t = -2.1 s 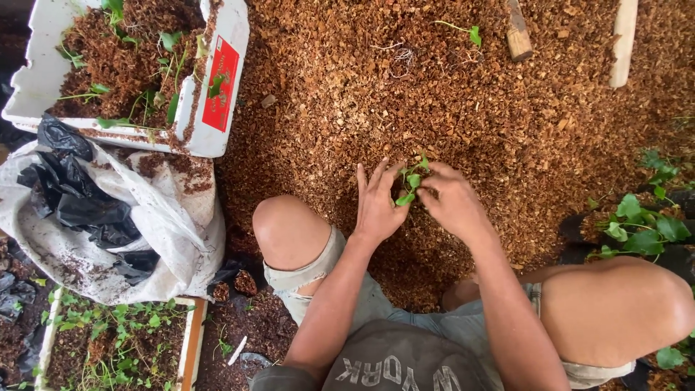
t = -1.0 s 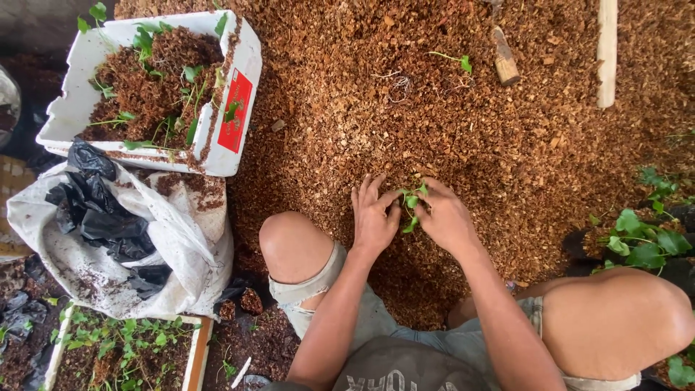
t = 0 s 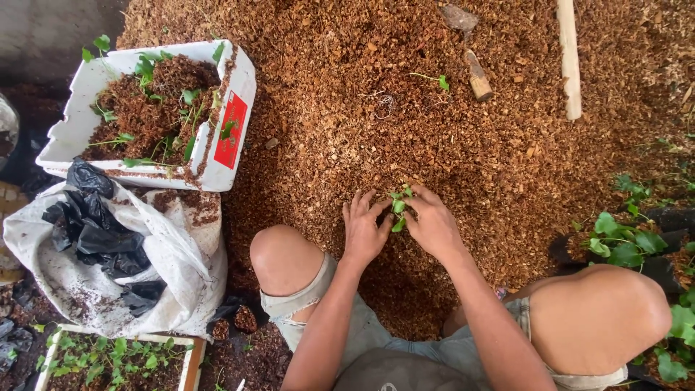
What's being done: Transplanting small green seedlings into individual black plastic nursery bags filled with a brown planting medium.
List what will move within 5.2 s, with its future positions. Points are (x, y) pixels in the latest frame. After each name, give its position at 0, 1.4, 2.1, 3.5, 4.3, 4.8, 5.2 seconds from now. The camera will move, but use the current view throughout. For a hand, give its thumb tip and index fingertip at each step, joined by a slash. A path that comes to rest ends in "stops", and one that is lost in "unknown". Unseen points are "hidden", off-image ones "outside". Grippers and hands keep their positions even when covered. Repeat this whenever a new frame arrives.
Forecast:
black nursery bag with green seedling: (397, 211) (431, 202) outside outside outside outside outside
left hand: (391, 218)/(391, 203) (396, 207)/(388, 186) (400, 221)/(403, 204) (382, 219)/(385, 206) (385, 219)/(387, 206) (385, 221)/(388, 210) (393, 222)/(397, 210)
right hand: (407, 217)/(407, 206) (456, 202)/(448, 214) outside outside outside outside outside

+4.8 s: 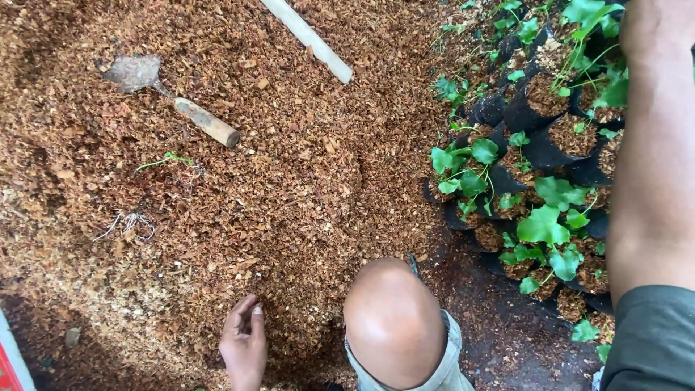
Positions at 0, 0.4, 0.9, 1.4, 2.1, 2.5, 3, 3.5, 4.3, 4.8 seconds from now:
black nursery bag with green seedling: (614, 11) (614, 5) outside outside (606, 19) (595, 19) (594, 12) hidden hidden hidden
left hand: (257, 313)/(252, 299) (260, 312)/(255, 297) (260, 314)/(256, 300) (262, 309)/(260, 295) (265, 311)/(263, 296) (266, 311)/(265, 296) (269, 311)/(266, 297) (247, 321)/(242, 304) (115, 319)/(96, 315) outside
right hand: (632, 8)/(634, 6) outside (664, 36)/(688, 9) outside (609, 50)/(622, 48) (608, 48)/(629, 36) (582, 41)/(629, 8) (554, 20)/(570, 22) (219, 223)/(203, 199) (213, 250)/(190, 220)

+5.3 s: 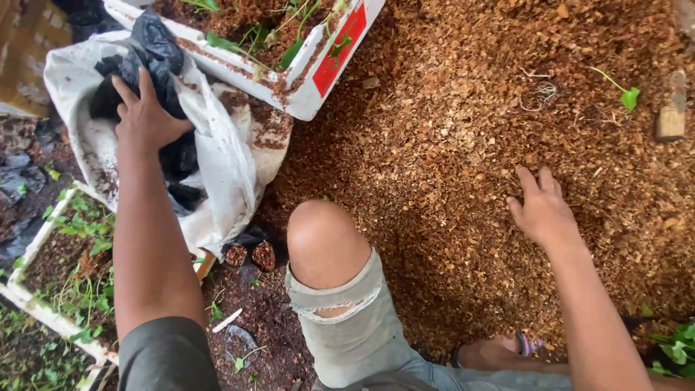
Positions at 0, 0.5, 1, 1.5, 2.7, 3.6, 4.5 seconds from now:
bunch of empty black plastic bags: (139, 98) (142, 113) (62, 111) outside (469, 87) stops
partly filled black nursery bag: (263, 256) (263, 256) (263, 256) (263, 256) (263, 256) (263, 256) (293, 234)
partly filled black nursery bag: (236, 255) (236, 255) (236, 255) (236, 255) hidden hidden (267, 249)
crumpled empty black bag: (250, 237) (250, 237) (250, 237) (250, 237) hidden hidden (302, 213)
crumpled black plastic bag: hidden hidden hidden hidden (349, 111) (305, 205) (305, 205)
left hand: (189, 120)/(136, 67) (145, 125)/(117, 100) (65, 108)/(16, 86) (258, 41)/outside (328, 135)/(337, 116) (287, 228)/(288, 221) (294, 252)/(282, 236)
right hand: (511, 198)/(521, 162) (509, 191)/(522, 164) (408, 34)/outside (371, 145)/(382, 111) (498, 179)/(499, 171) (477, 195)/(475, 188) (484, 204)/(483, 198)

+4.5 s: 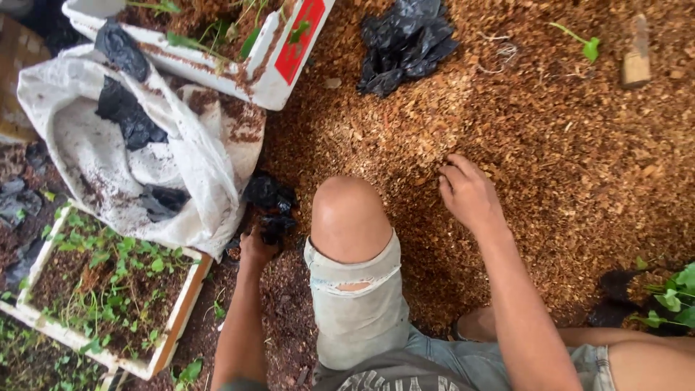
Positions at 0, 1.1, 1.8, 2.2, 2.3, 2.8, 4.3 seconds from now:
partly filled black nursery bag: (274, 226) (494, 122) (480, 124) (480, 124) (468, 135) (480, 147) (479, 157)
partly filled black nursery bag: (248, 241) (484, 166) (459, 165) stops
crumpled empty black bag: (282, 206) (542, 134) (511, 132) (511, 132) (511, 132) (470, 171) (483, 183)
crumpled black plastic bag: (262, 190) (262, 190) (276, 198) (296, 239) (295, 245) (290, 226) (377, 40)
small folded black plastic bag: hidden (292, 217) (292, 217) (292, 217) (292, 217) (292, 217) (297, 169)
left hand: (277, 245)/(265, 231) (442, 168)/(476, 115) (288, 209)/(266, 176) (298, 261)/(297, 227) (293, 271)/(301, 238) (299, 229)/(292, 216) (302, 157)/(291, 154)
right hand: (443, 175)/(442, 170) (525, 152)/(525, 152) (517, 163)/(529, 155) (443, 172)/(488, 126) (440, 183)/(467, 144) (458, 186)/(482, 168) (466, 191)/(485, 173)

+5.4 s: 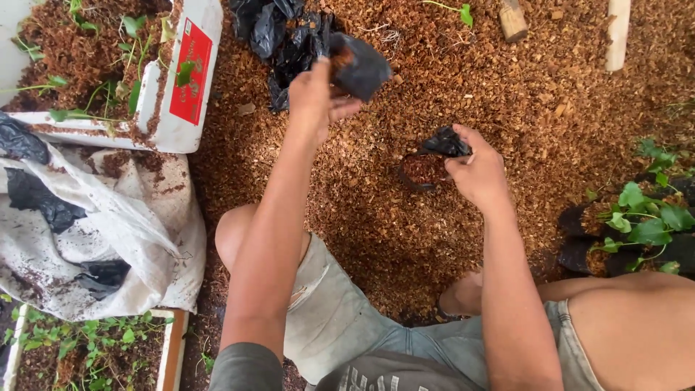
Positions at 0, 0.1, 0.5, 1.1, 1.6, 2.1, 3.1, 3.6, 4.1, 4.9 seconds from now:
partly filled black nursery bag: (358, 67) (342, 60) stops
partly filled black nursery bag: (422, 171) (422, 171) (422, 152) (411, 151) (403, 156) (391, 155) (397, 152) (398, 158) (399, 143) (418, 103)
crumpled empty black bag: (446, 142) (442, 142) (438, 131) (441, 146) (443, 164) (443, 164) (446, 162) (419, 36) (282, 32) (282, 32)
left hand: (322, 60)/(327, 73) (321, 63)/(316, 74) (423, 179)/(402, 127) (402, 175)/(400, 130) (402, 171)/(392, 144) (406, 146)/(386, 145) (405, 122)/(395, 135) (407, 129)/(395, 144) (378, 108)/(396, 139) (419, 132)/(405, 113)
right hand: (452, 163)/(457, 128) (451, 162)/(459, 131) (450, 156)/(459, 133) (431, 152)/(430, 149) (478, 127)/(476, 128) (488, 135)/(492, 132) (454, 168)/(460, 131) (438, 69)/(453, 33) (404, 166)/(407, 117) (442, 100)/(428, 120)

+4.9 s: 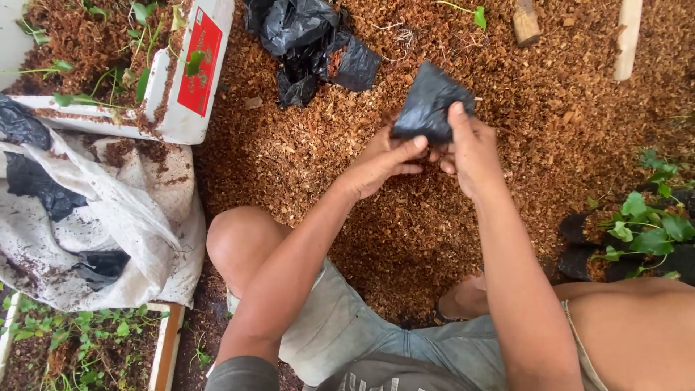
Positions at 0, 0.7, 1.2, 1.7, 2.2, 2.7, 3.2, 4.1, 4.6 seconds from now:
partly filled black nursery bag: (432, 105) (386, 101) (420, 150) (428, 148) (390, 104) (378, 98) (427, 153) stops
left hand: (432, 134)/(415, 115) (398, 128)/(364, 75) (423, 170)/(402, 108) (414, 141)/(411, 151) (373, 97)/(385, 109) (392, 129)/(375, 99) (436, 174)/(417, 129) (407, 153)/(415, 128) (408, 156)/(424, 136)
right hand: (454, 104)/(438, 123) (455, 174)/(437, 154) (411, 171)/(432, 129) (455, 113)/(451, 117) (449, 113)/(443, 111) (389, 167)/(397, 146) (434, 176)/(441, 135) (467, 154)/(461, 132) (468, 150)/(461, 135)

